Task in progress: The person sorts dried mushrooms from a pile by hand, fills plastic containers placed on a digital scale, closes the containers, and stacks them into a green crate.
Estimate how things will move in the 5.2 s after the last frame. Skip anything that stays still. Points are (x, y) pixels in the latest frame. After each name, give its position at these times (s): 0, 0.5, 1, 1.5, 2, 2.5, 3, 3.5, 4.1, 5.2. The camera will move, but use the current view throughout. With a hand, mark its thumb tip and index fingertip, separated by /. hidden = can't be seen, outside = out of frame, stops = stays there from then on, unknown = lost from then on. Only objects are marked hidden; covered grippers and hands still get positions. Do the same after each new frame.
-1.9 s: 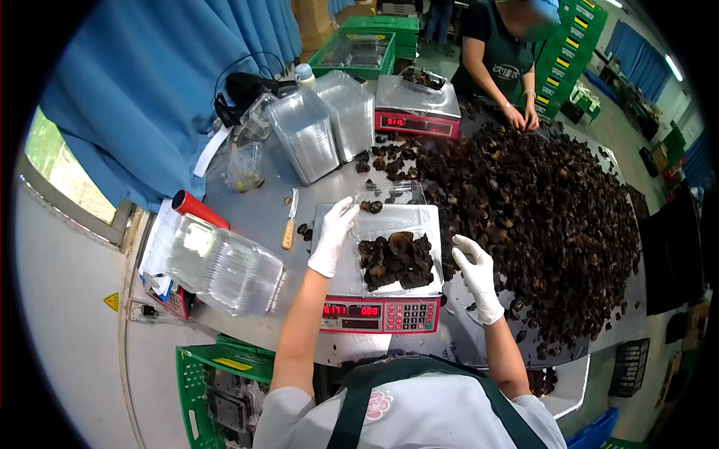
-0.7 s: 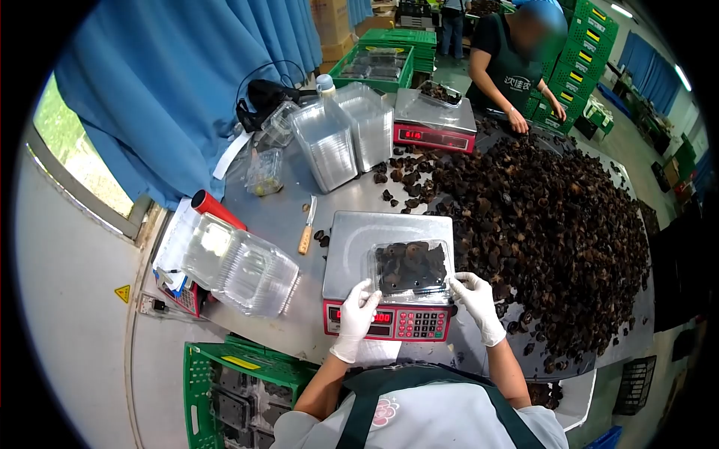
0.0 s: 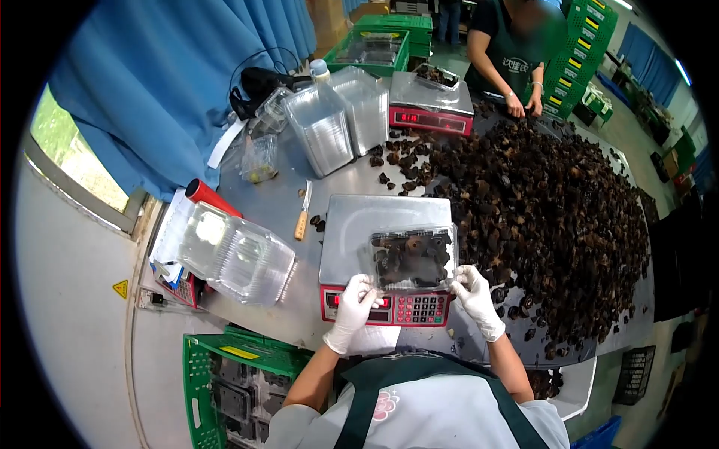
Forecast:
clear plastic clamshell container: (412, 259) (403, 309) (387, 328) (362, 346) (344, 369) (336, 372) (335, 375) (328, 375) (330, 371) (317, 398)
left hand: (375, 291)/(372, 282) (366, 295)/(354, 279) (335, 311)/(330, 302) (308, 331)/(299, 330) (306, 371)/(285, 353) (291, 371)/(277, 360) (278, 367)/(265, 355) (282, 367)/(271, 355) (281, 360)/(272, 349) (301, 416)/(298, 384)
right hand: (451, 282)/(453, 274) (455, 283)/(455, 284) (442, 296)/(442, 298) (415, 308)/(412, 314) (383, 330)/(384, 334) (375, 326)/(373, 331) (369, 333)/(370, 341) (367, 332)/(362, 337) (370, 334)/(370, 337) (347, 399)/(336, 384)

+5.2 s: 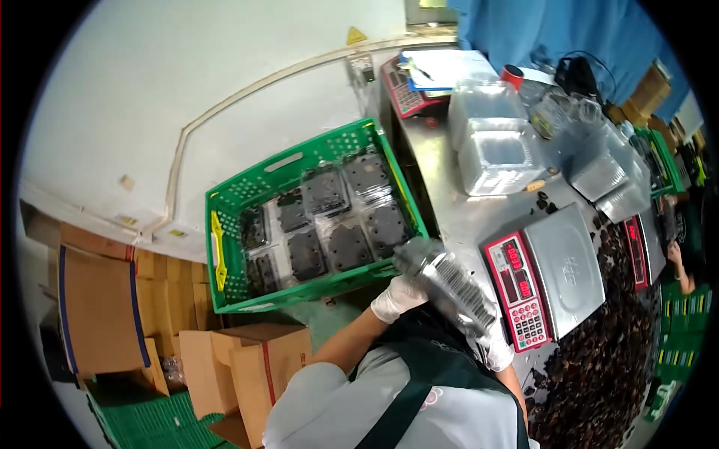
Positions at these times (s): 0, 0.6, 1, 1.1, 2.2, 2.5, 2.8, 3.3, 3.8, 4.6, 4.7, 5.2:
clear plastic clamshell container: (446, 285) (290, 209) (284, 213) (284, 212) hidden hidden hidden hidden hidden hidden hidden hidden
clear plastic clamshell container: (495, 139) (495, 139) (495, 139) (495, 139) (493, 137) (495, 139) (574, 177) (567, 279) (566, 273) stops
left hand: (427, 281)/(449, 260) (276, 205)/(287, 203) (290, 196)/(265, 201) (288, 195)/(265, 199) (497, 176)/(496, 170) (504, 163)/(498, 158) (566, 258)/(570, 253) (557, 373)/(578, 358) (541, 400)/(563, 389) (555, 390)/(571, 384) (538, 396)/(553, 392) (571, 381)/(590, 369)
right hand: (458, 313)/(462, 294) (372, 332)/(377, 320) (403, 355)/(408, 324) (414, 366)/(421, 331) (510, 366)/(513, 366) (507, 381)/(510, 381) (503, 400)/(504, 399) (496, 432)/(501, 432) (520, 419)/(540, 422) (548, 396)/(560, 396) (535, 403)/(544, 402) (565, 406)/(576, 405)

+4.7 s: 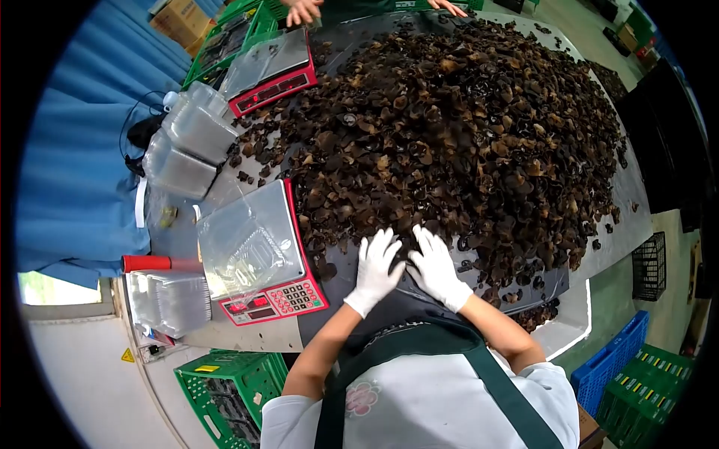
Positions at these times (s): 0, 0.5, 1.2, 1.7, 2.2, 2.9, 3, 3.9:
left hand: (401, 265)/(398, 244) (379, 224)/(362, 197) (390, 296)/(390, 281) (401, 289)/(392, 264) (378, 293)/(363, 270) (407, 317)/(393, 266) (407, 316)/(398, 264) (429, 300)/(433, 255)
right hand: (411, 268)/(412, 255) (426, 219)/(429, 198) (421, 297)/(423, 288) (406, 287)/(408, 266) (440, 258)/(452, 232) (447, 314)/(456, 268) (442, 321)/(447, 275) (433, 298)/(435, 263)

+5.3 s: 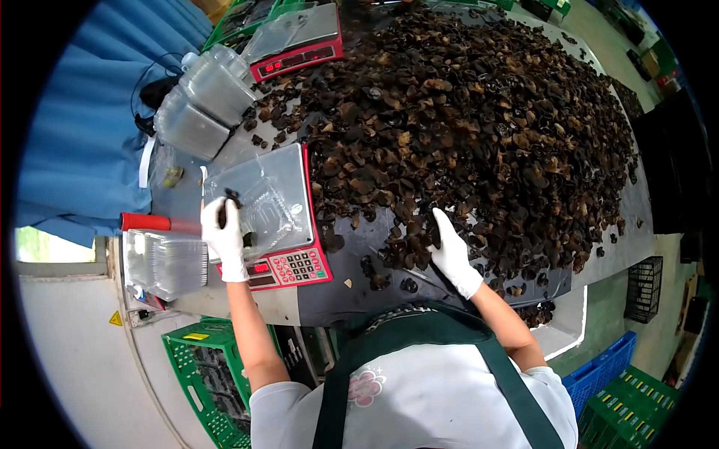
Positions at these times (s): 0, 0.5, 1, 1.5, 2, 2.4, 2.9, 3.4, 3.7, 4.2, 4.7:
handful of dark mushrooms: (229, 209) (246, 223) (246, 223) (246, 223) (246, 223) hidden hidden hidden hidden hidden hidden
handful of dark mushrooms: hidden hidden hidden (443, 248) (390, 226) (256, 214) (264, 214) hidden hidden hidden hidden
handful of dark mushrooms: hidden hidden hidden hidden hidden hidden hidden (404, 253) (389, 246) (383, 247) (239, 237)
left hand: (227, 201)/(222, 199) (300, 199)/(283, 177) (424, 279)/(418, 231) (444, 259)/(454, 224) (400, 223)/(397, 214) (266, 218)/(252, 200) (384, 276)/(378, 242) (403, 263)/(400, 249) (383, 232)/(388, 236) (376, 227)/(392, 221) (214, 238)/(225, 222)
right hand: (430, 246)/(435, 210) (417, 210)/(429, 188) (446, 251)/(454, 228) (457, 242)/(456, 227) (451, 246)/(452, 229) (447, 248)/(450, 230) (433, 237)/(437, 211) (421, 230)/(420, 211) (427, 230)/(427, 218) (387, 266)/(376, 240) (414, 286)/(411, 255)

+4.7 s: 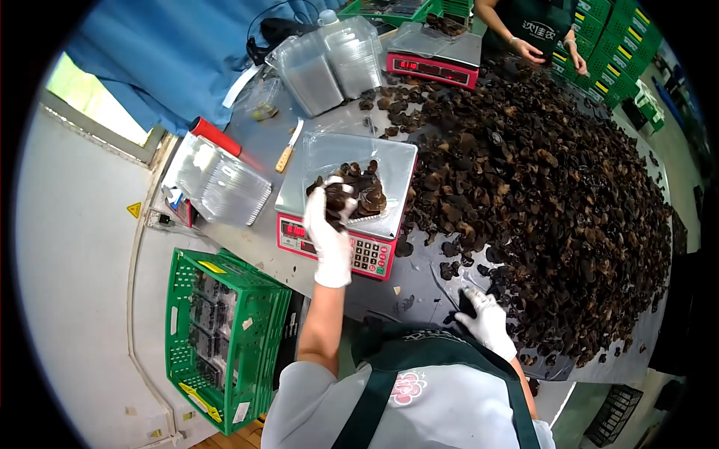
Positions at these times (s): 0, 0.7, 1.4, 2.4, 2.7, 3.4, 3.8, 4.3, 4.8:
handful of dark mushrooms: hidden (466, 264) (457, 261) (450, 211) (332, 177) hidden hidden hidden hidden
left hand: (315, 189)/(333, 180) (262, 207)/(263, 198) (270, 200)/(271, 190) (278, 187)/(282, 179) (308, 196)/(300, 167) (283, 190)/(275, 172) (274, 172)/(274, 162) (299, 160)/(298, 148) (277, 162)/(286, 154)
right hand: (456, 318)/(467, 290) (463, 278)/(467, 265) (446, 265)/(467, 246) (449, 214)/(451, 199) (343, 193)/(333, 168) (386, 201)/(394, 179) (366, 212)/(368, 188) (350, 191)/(353, 179) (412, 189)/(413, 181)

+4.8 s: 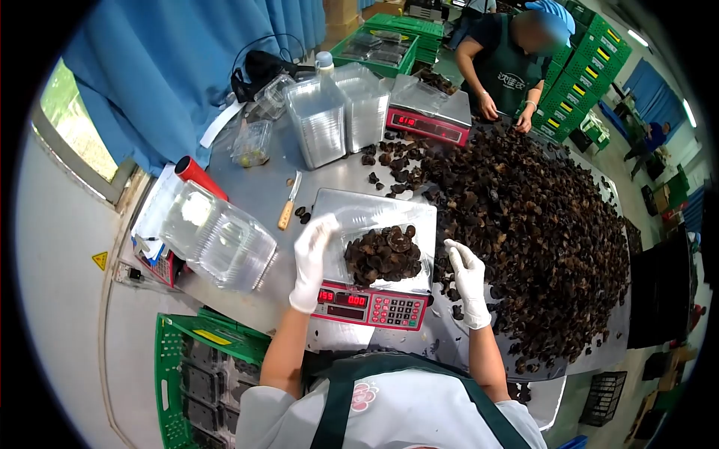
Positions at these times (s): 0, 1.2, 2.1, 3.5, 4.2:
clear plastic clamshell container: (380, 242) (391, 279) (295, 388) (194, 443) outside
left hand: (327, 228)/(332, 219) (334, 296)/(331, 290) (260, 379)/(236, 374) (189, 419)/(185, 428) (249, 255)/(246, 254)
right hand: (451, 250)/(449, 243) (429, 308)/(426, 298) (333, 342)/(333, 345) (313, 385)/(311, 378) (415, 360)/(415, 354)

